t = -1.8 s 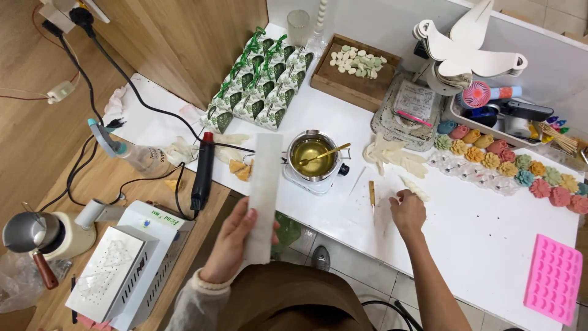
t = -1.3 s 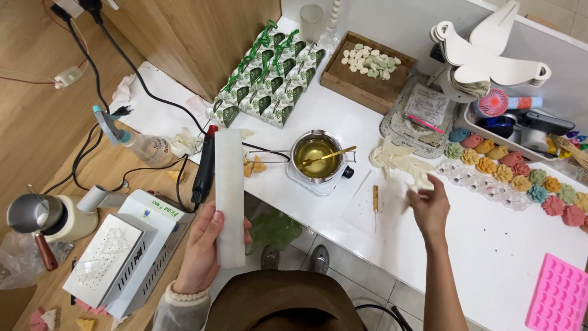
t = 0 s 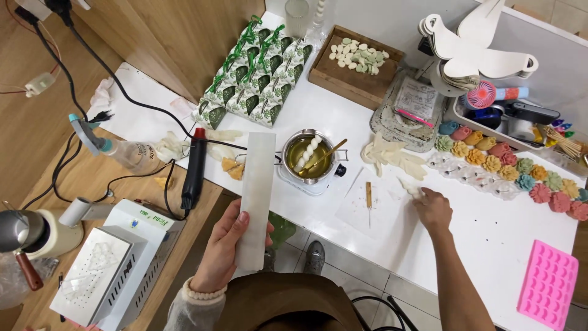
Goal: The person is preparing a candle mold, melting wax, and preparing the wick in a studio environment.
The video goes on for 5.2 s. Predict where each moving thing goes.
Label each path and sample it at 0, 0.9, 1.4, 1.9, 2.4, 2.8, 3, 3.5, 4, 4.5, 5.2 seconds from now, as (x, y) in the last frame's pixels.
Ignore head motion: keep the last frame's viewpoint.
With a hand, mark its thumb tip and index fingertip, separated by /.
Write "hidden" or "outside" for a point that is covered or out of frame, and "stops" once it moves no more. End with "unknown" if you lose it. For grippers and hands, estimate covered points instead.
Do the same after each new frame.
long translucent silicone candle mold: (256, 200) (242, 206) (287, 210) (246, 225) (246, 232) (262, 223) (288, 209) (296, 212) (281, 217) (265, 192) (255, 190)
white twisted candle piece: (410, 188) (304, 162) stops
left hand: (244, 212)/(259, 208) (230, 220)/(245, 209) (277, 210)/(283, 206) (235, 212)/(251, 208) (234, 217)/(249, 213) (257, 220)/(263, 206) (279, 224)/(282, 211) (285, 215)/(283, 205) (281, 226)/(274, 205) (231, 178)/(240, 159) (245, 191)/(256, 172)
right hand: (414, 202)/(423, 190) (305, 150)/(303, 142) (293, 180)/(288, 173) (340, 171)/(341, 165) (346, 156)/(337, 176) (338, 168)/(334, 163) (301, 185)/(299, 171) (284, 215)/(284, 203) (294, 227)/(297, 209) (294, 202)/(294, 183) (271, 193)/(277, 191)

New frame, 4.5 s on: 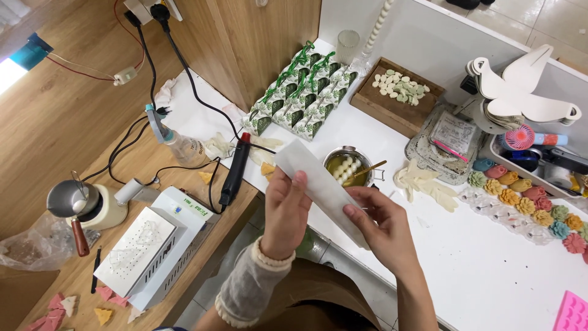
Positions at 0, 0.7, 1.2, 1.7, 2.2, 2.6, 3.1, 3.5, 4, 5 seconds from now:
long translucent silicone candle mold: (323, 191) (319, 186) (323, 205) (302, 176) (302, 176) (294, 180) (291, 184) (292, 181) (286, 181) (296, 181)
left hand: (298, 172)/(306, 158) (312, 185)/(321, 171) (318, 193)/(327, 182) (303, 184)/(308, 160) (303, 180)/(311, 168) (307, 191)/(312, 166) (301, 190)/(302, 166) (306, 185)/(311, 169) (297, 172)/(296, 161) (291, 155)/(294, 165)
right hand: (349, 205)/(349, 188) (334, 191)/(340, 191) (327, 195)/(331, 181) (313, 210)/(324, 188) (310, 211)/(329, 182) (319, 216)/(335, 193) (334, 214)/(346, 194) (333, 215)/(347, 193) (343, 235)/(333, 204) (306, 221)/(322, 234)

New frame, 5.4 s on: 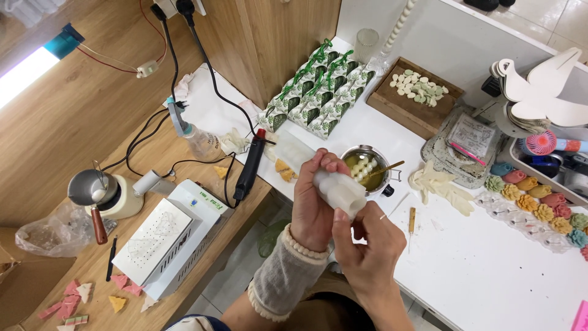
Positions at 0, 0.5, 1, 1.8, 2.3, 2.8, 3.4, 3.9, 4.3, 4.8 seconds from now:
long translucent silicone candle mold: (321, 176) (320, 173) (342, 185) (376, 213) (373, 204) (367, 208) (365, 198) (365, 188) (348, 193) (350, 192)
left hand: (318, 152)/(320, 162) (342, 189)/(350, 176) (334, 213)/(328, 213) (357, 240)/(361, 222) (359, 212)/(357, 194) (357, 193)/(343, 198) (355, 190)/(344, 202) (352, 191)/(347, 204) (343, 210)/(356, 195) (328, 195)/(343, 171)
right hand: (338, 207)/(346, 218) (367, 197)/(359, 197) (343, 218)/(341, 197) (352, 202)/(352, 184) (352, 216)/(349, 199) (371, 188)/(363, 182) (372, 157)/(359, 164) (375, 145)/(362, 156) (337, 154)/(340, 139) (345, 223)/(348, 184)

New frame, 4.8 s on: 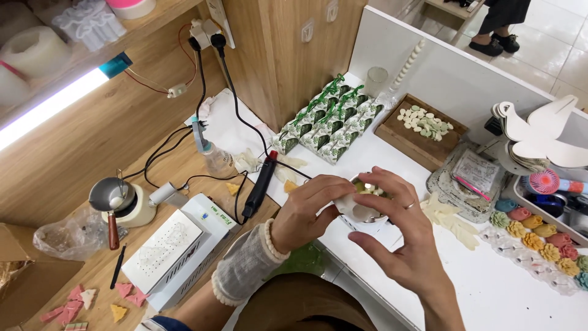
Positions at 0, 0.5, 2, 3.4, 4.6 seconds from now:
long translucent silicone candle mold: (356, 208) (354, 218) (366, 212) (302, 246) (326, 206)
left hand: (336, 211)/(351, 188) (340, 223)/(346, 206) (358, 209)/(346, 212) (318, 204)/(320, 208) (256, 156)/(251, 149)
right hand: (350, 235)/(354, 199) (345, 231)/(356, 210) (396, 146)/(390, 157) (336, 196)/(334, 200) (337, 216)/(346, 198)

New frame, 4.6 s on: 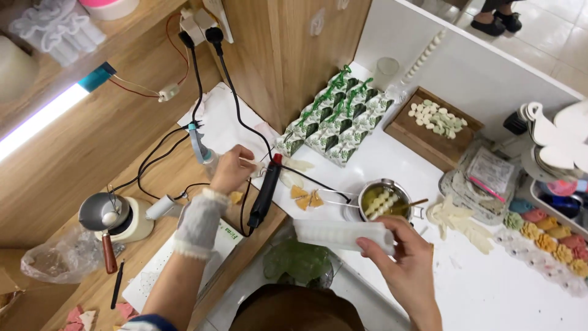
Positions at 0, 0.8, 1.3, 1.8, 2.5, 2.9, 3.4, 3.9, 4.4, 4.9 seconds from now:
long translucent silicone candle mold: (344, 235) (441, 272) (488, 291) outside outside (580, 314) (560, 312) (562, 314) (568, 314) (512, 296)
stack of white petal-shaped cutouts: (562, 138) (562, 138) (562, 138) (562, 138) (545, 125) (374, 142) (404, 166) (431, 129) (446, 113) (454, 103)
small pink-white wrapper: (265, 134) (259, 150) (321, 189) (475, 219) (478, 132) (334, 147) (369, 154) (380, 123) hidden hidden
left hand: (257, 166)/(251, 159) (253, 156)/(244, 151) (308, 185)/(310, 178) (459, 201)/(463, 199) (493, 113)/(488, 116) (341, 131)/(334, 138) (382, 152)/(371, 150) (396, 113)/(389, 113) (409, 147)/(383, 148) (462, 186)/(446, 180)
right hand: (358, 247)/(366, 225) (486, 276)/(490, 273) (549, 323)/(555, 318) outside outside outside/(582, 269) (573, 275)/(563, 270) (580, 279)/(568, 274) (584, 270)/(572, 270) (517, 247)/(506, 249)

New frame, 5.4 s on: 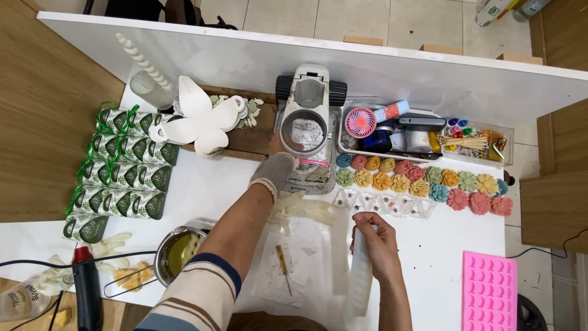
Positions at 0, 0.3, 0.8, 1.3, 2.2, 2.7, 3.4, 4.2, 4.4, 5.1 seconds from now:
long translucent silicone candle mold: (360, 271) (362, 274) (364, 277) (400, 285) (411, 298) (394, 269) (315, 139) (317, 142) (316, 139) (292, 133)
small pink-white wrapper: hidden hidden hidden (313, 242) (302, 211) (304, 154) hidden hidden hidden hidden
clear packet with printed paper: (307, 138) (304, 138) (304, 135) (347, 222) (392, 243) stops
left hand: (294, 162)/(293, 158) (286, 167)/(289, 161) (296, 160)/(288, 160) (336, 231)/(339, 211) (301, 190)/(300, 194) (298, 149)/(292, 143) (308, 162)/(310, 144) (307, 152)/(306, 133) (307, 152)/(305, 134) (296, 146)/(298, 129)
right hand: (358, 217)/(354, 221) (362, 222)/(357, 225) (364, 220)/(359, 223) (417, 234)/(408, 234) (459, 246)/(441, 248) (440, 227)/(434, 216) (305, 121)/(304, 110) (314, 127)/(314, 110) (349, 149)/(352, 140) (306, 148)/(313, 152)

